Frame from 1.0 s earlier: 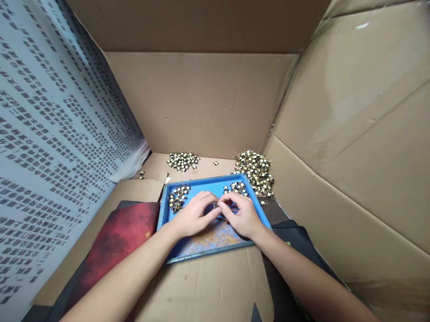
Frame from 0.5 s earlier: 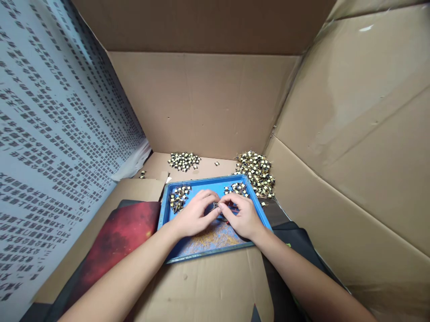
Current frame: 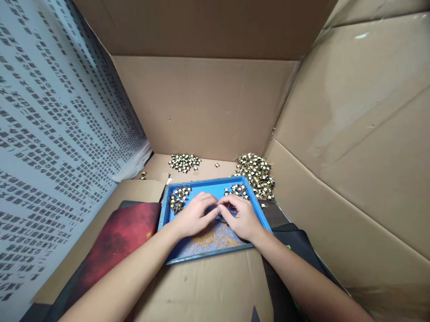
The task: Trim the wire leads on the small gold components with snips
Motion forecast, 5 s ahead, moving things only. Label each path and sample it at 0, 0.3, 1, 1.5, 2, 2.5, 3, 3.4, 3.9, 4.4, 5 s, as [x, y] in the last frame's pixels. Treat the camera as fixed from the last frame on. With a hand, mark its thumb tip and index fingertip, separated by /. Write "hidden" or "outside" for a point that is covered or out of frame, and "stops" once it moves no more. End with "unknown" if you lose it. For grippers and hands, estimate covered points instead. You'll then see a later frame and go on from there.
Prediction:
left hand: [222, 210]/[221, 212] [212, 208]/[210, 206] [217, 198]/[216, 203] [216, 199]/[214, 196] [218, 201]/[221, 200] [221, 210]/[219, 203] [219, 207]/[220, 200] [219, 207]/[220, 201] [219, 207]/[219, 200] [219, 207]/[216, 192] [222, 212]/[217, 220]
right hand: [221, 207]/[218, 209] [223, 204]/[220, 207] [219, 211]/[216, 198] [219, 206]/[217, 203] [222, 202]/[218, 202] [226, 200]/[220, 199] [226, 199]/[222, 203] [223, 202]/[221, 209] [222, 205]/[222, 204] [222, 203]/[217, 202] [220, 207]/[219, 211]

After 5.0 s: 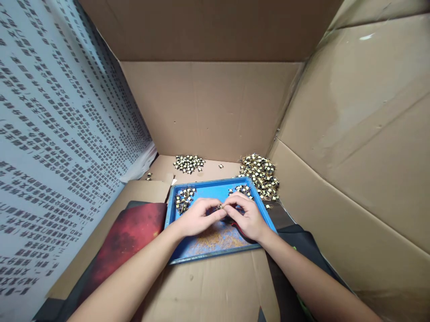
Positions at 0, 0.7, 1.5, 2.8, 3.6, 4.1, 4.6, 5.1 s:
red-and-black-handled snips: [236, 224] [236, 224] [253, 218] [244, 214] stops
left hand: [228, 212]/[223, 220] [226, 210]/[218, 225] [224, 206]/[219, 212] [225, 203]/[228, 210] [226, 208]/[228, 210] [226, 209]/[229, 215] [226, 211]/[228, 218] [227, 212]/[228, 219]
right hand: [226, 207]/[224, 211] [235, 212]/[235, 205] [246, 194]/[247, 205] [238, 223]/[237, 216] [233, 214]/[229, 209] [233, 216]/[227, 211] [233, 216]/[228, 211] [232, 214]/[229, 214]

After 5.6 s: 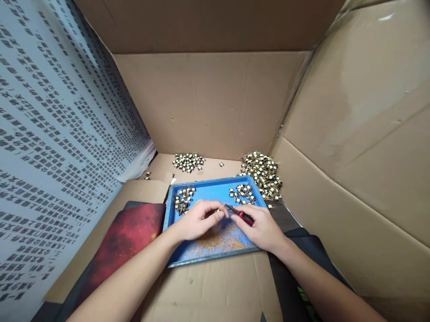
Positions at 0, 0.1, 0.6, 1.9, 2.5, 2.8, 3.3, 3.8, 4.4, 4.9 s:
left hand: [227, 213]/[228, 221] [227, 215]/[228, 221] [227, 214]/[228, 220] [229, 221]/[230, 224] [230, 223]/[230, 227] [227, 212]/[230, 216] [224, 208]/[224, 215] [225, 209]/[226, 216] stops

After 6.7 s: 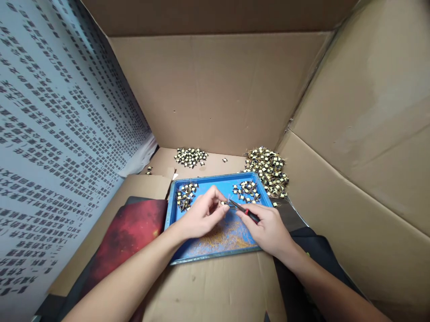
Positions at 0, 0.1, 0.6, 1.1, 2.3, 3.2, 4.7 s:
red-and-black-handled snips: [249, 213] [257, 203] [251, 212] [250, 211] [242, 222] [243, 226] [243, 226]
small gold component: [222, 204] [222, 207] [225, 207] [223, 205] [225, 200] [232, 211] [232, 215]
left hand: [230, 209]/[224, 207] [230, 211]/[224, 210] [232, 212]/[226, 211] [230, 211]/[224, 211] [228, 206]/[228, 199] [240, 218]/[239, 213] [238, 226]/[236, 200]
right hand: [240, 210]/[237, 213] [247, 202]/[245, 206] [240, 212]/[236, 211] [241, 207]/[240, 214] [237, 224]/[233, 221] [242, 216]/[233, 212] [238, 219]/[234, 214]

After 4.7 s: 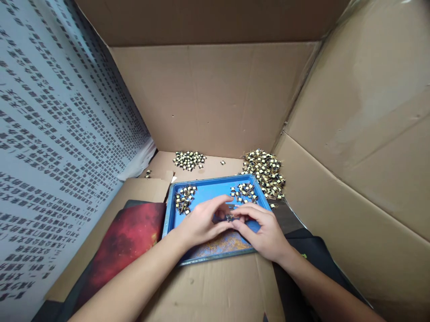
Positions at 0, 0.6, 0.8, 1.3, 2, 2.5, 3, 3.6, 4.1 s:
red-and-black-handled snips: [239, 227] [239, 227] [239, 227] [239, 227] [239, 227] [239, 227] [236, 226] [245, 216] [238, 213]
small gold component: [230, 217] [231, 219] [232, 220] [232, 220] [233, 224] [224, 216] [225, 215] [212, 195] [222, 202]
left hand: [235, 228]/[233, 202] [233, 224]/[232, 230] [233, 224]/[230, 231] [235, 226]/[231, 232] [236, 229]/[230, 235] [232, 222]/[219, 228] [230, 219]/[221, 227] [216, 199]/[212, 210] [226, 208]/[224, 215]
right hand: [235, 221]/[231, 215] [236, 220]/[236, 221] [236, 222]/[238, 224] [236, 222]/[239, 227] [234, 223]/[239, 229] [238, 231]/[234, 216] [236, 232]/[234, 225] [243, 218]/[242, 216] [240, 216]/[229, 212]

